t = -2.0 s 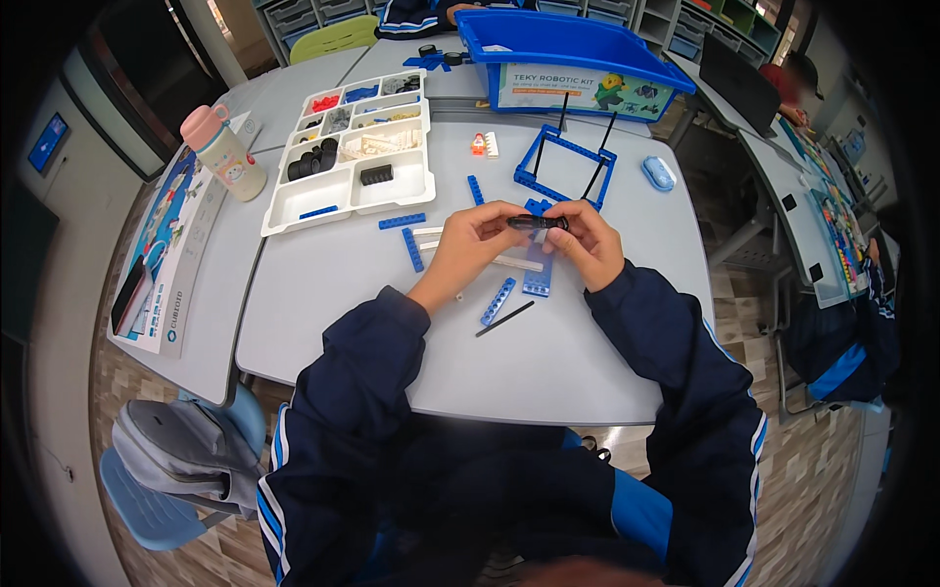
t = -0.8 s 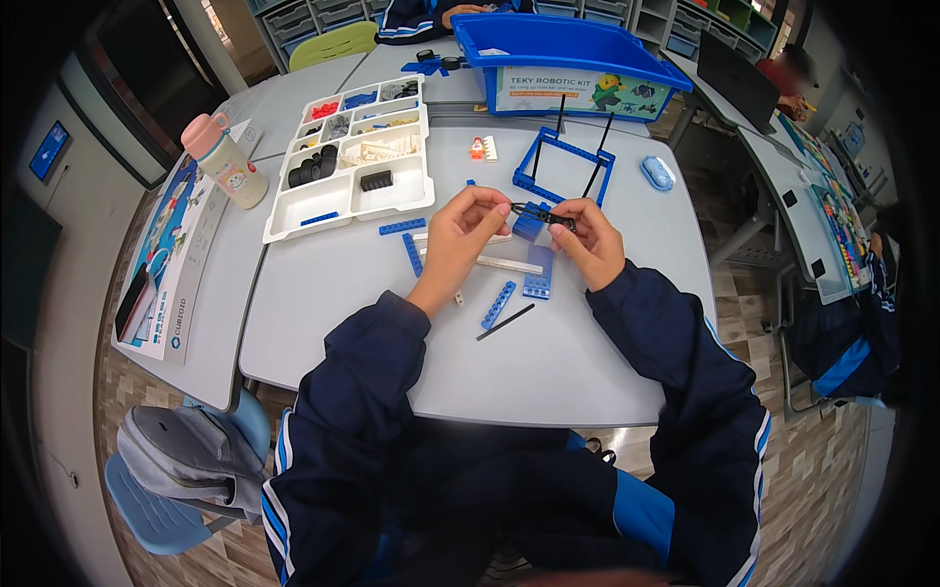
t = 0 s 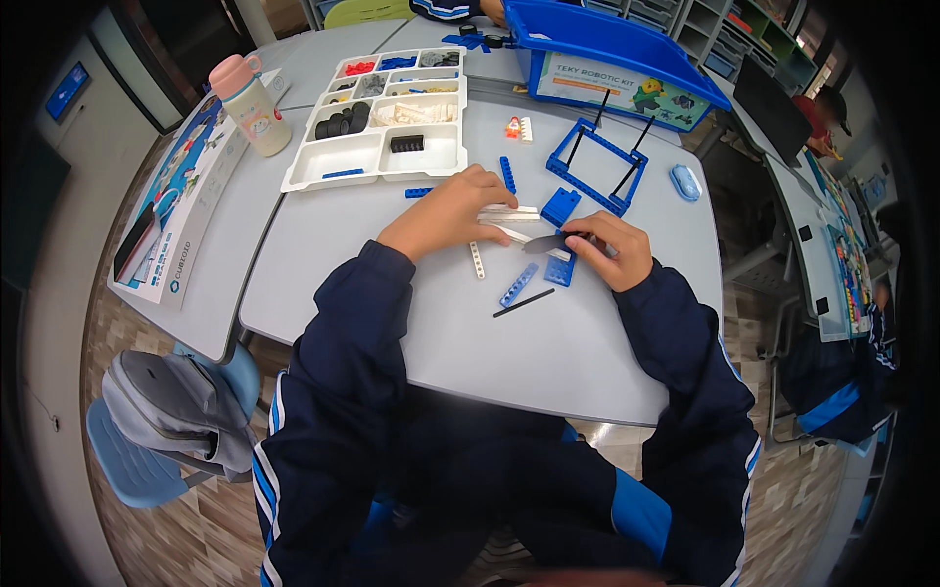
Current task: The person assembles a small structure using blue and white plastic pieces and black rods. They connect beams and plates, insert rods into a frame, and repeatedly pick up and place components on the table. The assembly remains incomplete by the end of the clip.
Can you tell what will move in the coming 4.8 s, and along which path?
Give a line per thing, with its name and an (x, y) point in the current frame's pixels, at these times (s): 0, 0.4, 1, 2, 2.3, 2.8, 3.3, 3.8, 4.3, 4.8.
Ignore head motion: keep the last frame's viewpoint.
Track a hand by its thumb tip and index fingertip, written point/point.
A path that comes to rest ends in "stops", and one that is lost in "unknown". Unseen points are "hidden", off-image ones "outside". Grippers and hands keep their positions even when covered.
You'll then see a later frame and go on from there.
black pin remover tool: (555, 242) (571, 240) (612, 247) hidden hidden hidden hidden (591, 251) stops
long white beam: (508, 213) (519, 222) (540, 224) (533, 215) (535, 195) (466, 146) (507, 156) (474, 126) hidden hidden
long white beam: (513, 235) (535, 228) (549, 230) (540, 222) (543, 201) (465, 170) (494, 274) (479, 312) (484, 229) (406, 103)
blue perforated plate: (560, 267) (560, 267) (560, 267) (587, 249) (599, 229) (588, 231) (562, 240) (554, 245) stops
left hand: (505, 242)/(512, 210) (512, 232)/(523, 213) (529, 234)/(538, 220) (513, 223)/(532, 207) (507, 210)/(526, 189) (472, 143)/(482, 130) (523, 173)/(532, 157) (488, 136)/(499, 129) (407, 110)/(413, 80) (371, 118)/(374, 98)
right hand: (572, 243)/(573, 229) (595, 253)/(599, 238) (609, 253)/(612, 234) (584, 269)/(580, 221) (589, 247)/(605, 197) (577, 247)/(592, 197) (563, 243)/(568, 207) (484, 315)/(507, 301) (492, 233)/(513, 226) (424, 101)/(428, 86)

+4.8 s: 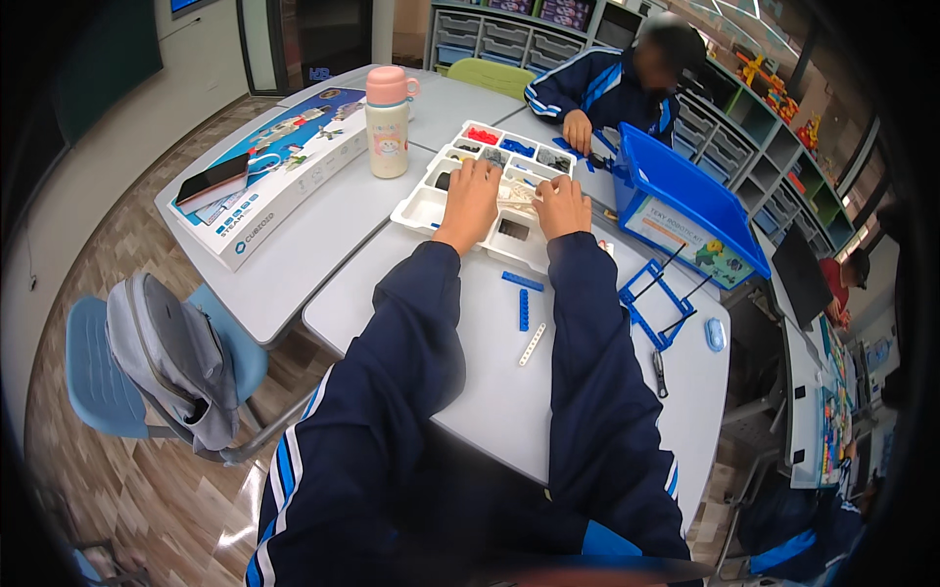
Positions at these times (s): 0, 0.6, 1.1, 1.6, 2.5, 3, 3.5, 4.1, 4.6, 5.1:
short white beam: (532, 343) (532, 343) (532, 343) (536, 351) (550, 351) stops
blue beam: (523, 280) (523, 280) (523, 280) (523, 280) (535, 295) (590, 236) (592, 241) (588, 252) (582, 237) (577, 223)
blue beam: (524, 310) (524, 310) (524, 310) (528, 305) (526, 300) (592, 244) (599, 257) (596, 276) (581, 244) (575, 232)
left hand: (488, 190)/(498, 174) (512, 233)/(518, 222) (512, 225)/(514, 225) (514, 225)/(517, 223) (550, 213)/(544, 213) (586, 230)/(593, 237) (585, 243)/(588, 230) (586, 253)/(588, 247) (574, 234)/(574, 231) (563, 216)/(565, 214)
right hand: (537, 195)/(544, 184) (632, 372)/(625, 323) (602, 407)/(596, 355) (544, 327)/(534, 312) (540, 301)/(535, 284) (591, 251)/(598, 233) (593, 254)/(599, 245) (588, 268)/(597, 258) (587, 255)/(586, 237) (581, 248)/(584, 220)

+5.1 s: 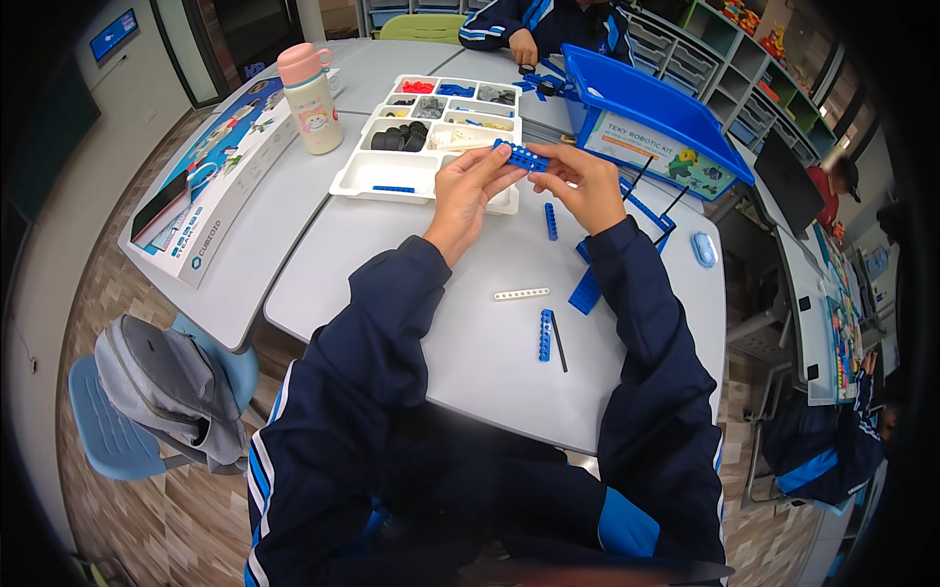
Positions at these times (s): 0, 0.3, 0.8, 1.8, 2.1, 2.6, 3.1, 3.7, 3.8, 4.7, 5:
blue beam: (521, 153) (530, 148) (530, 145) (514, 142) (529, 159) (540, 188) (532, 186) (528, 188) stops
blue beam: (520, 161) (530, 157) (530, 154) (513, 151) (527, 166) (548, 188) (541, 186) (537, 188) stops
blue beam: (551, 222) (551, 222) (551, 222) (552, 222) (565, 198) (558, 189) (547, 172) stops
left hand: (504, 148)/(508, 146) (520, 153)/(519, 131) (518, 159)/(519, 134) (512, 157)/(509, 130) (524, 171)/(520, 149) (534, 177)/(542, 175) (530, 178)/(535, 172) (524, 178)/(524, 178) stops
right hand: (532, 178)/(529, 147) (548, 169)/(540, 142) (549, 165)/(541, 138) (545, 213)/(562, 204) (554, 187)/(562, 185) (549, 167)/(545, 164) (544, 168)/(543, 174) (536, 179)/(543, 186) stops

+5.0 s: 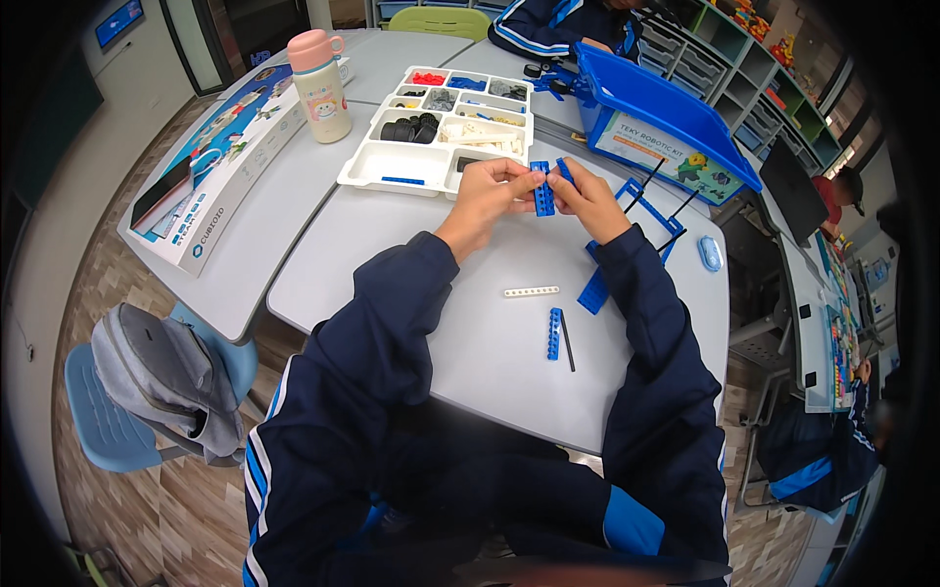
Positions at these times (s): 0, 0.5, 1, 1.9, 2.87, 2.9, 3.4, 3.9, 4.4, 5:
blue beam: (539, 189) (543, 179) (576, 255) (565, 355) (546, 384) (547, 384) (544, 385) (548, 388) (536, 383) (542, 381)
blue beam: (548, 189) (552, 178) (586, 255) (579, 355) (559, 383) (559, 383) (556, 385) (559, 387) (549, 383) (553, 379)
blue beam: (566, 173) (573, 179) (601, 259) (595, 367) (572, 389) (571, 389) (566, 394) (570, 399) (562, 393) (568, 385)
left hand: (542, 174)/(538, 181) (542, 165)/(546, 173) (582, 260)/(572, 285) (569, 372)/(566, 378) (553, 396)/(559, 398) (554, 395)/(558, 398) (551, 390)/(554, 405) (556, 394)/(562, 407) (549, 396)/(549, 395) (551, 383)/(533, 377)
right hand: (550, 174)/(554, 185) (558, 179)/(564, 199) (588, 262)/(583, 271) (580, 380)/(574, 367) (559, 400)/(543, 402) (558, 401)/(542, 401) (549, 408)/(542, 393) (554, 410)/(537, 395) (548, 407)/(539, 400) (554, 399)/(550, 392)

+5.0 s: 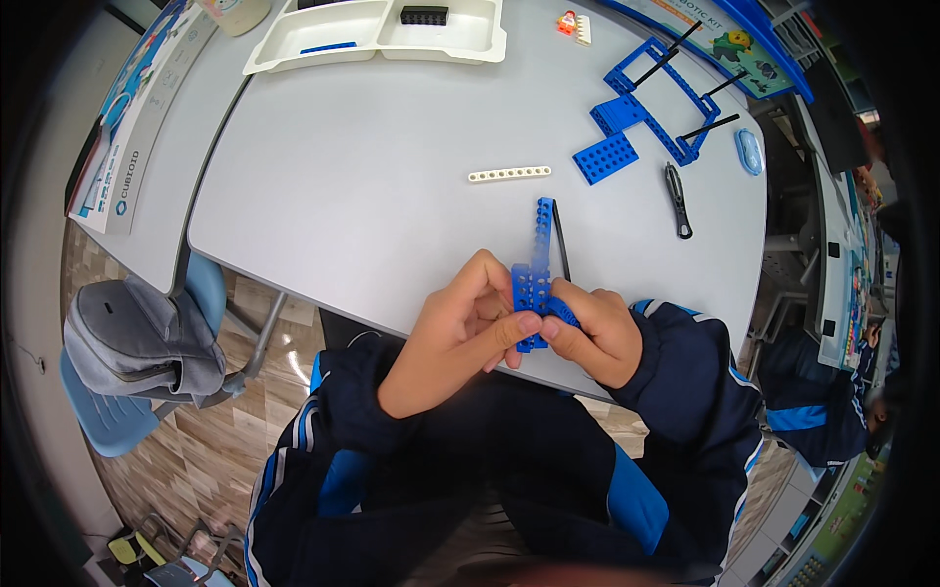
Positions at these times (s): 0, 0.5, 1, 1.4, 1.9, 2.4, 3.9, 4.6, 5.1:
blue beam: (523, 307) (520, 311) (523, 318) (531, 321) (534, 321) (527, 323) (528, 329) (530, 301) (517, 286)
blue beam: (539, 305) (536, 311) (541, 316) (549, 323) (551, 320) (542, 322) (540, 329) (547, 297) (533, 282)
blue beam: (561, 311) (556, 319) (556, 331) (558, 345) (581, 331) (569, 326) (559, 324) (578, 278) (561, 306)
left hand: (534, 316)/(509, 303) (535, 316)/(501, 311) (538, 323)/(504, 319) (535, 338)/(517, 330) (538, 349)/(519, 330) (533, 332)/(533, 325) (527, 326)/(525, 335) (537, 333)/(538, 331) (533, 320)/(528, 329)
right hand: (539, 332)/(536, 318) (533, 339)/(538, 325) (530, 351)/(522, 321) (534, 366)/(531, 330) (550, 342)/(563, 332) (548, 340)/(558, 325) (542, 337)/(553, 324) (553, 294)/(551, 291) (544, 325)/(538, 312)

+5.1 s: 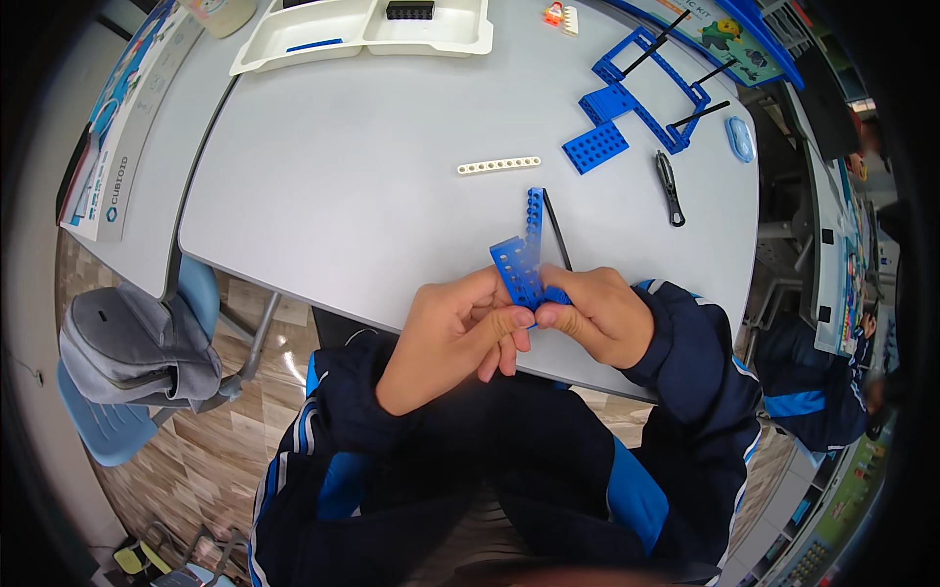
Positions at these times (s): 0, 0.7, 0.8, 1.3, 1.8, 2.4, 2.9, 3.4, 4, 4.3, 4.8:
blue beam: (510, 277) (516, 301) (518, 300) (525, 306) (526, 309) (530, 319) (513, 303) (517, 272) (507, 269) (482, 288) (486, 282)
blue beam: (526, 273) (531, 298) (532, 297) (539, 304) (540, 308) (543, 316) (529, 300) (535, 269) (525, 267) (498, 287) (501, 279)
blue beam: (555, 296) (584, 262) (575, 266) (558, 293) (556, 305) (558, 313) (545, 297) (552, 267) (543, 266) (515, 286) (518, 277)
left hand: (527, 311)/(522, 320) (521, 293)/(519, 299) (523, 295)/(522, 298) (533, 303)/(528, 302) (534, 309)/(527, 311) (538, 318)/(518, 326) (521, 291)/(511, 309) (531, 309)/(522, 323) (523, 300)/(519, 308) (504, 283)/(510, 269) (508, 279)/(508, 268)
right hand: (539, 316)/(532, 303) (562, 284)/(560, 281) (565, 282)/(557, 275) (549, 296)/(560, 287) (552, 303)/(567, 298) (549, 311)/(560, 305) (557, 314)/(552, 297) (560, 301)/(561, 292) (550, 304)/(553, 298) (559, 273)/(566, 251) (563, 253)/(581, 245)

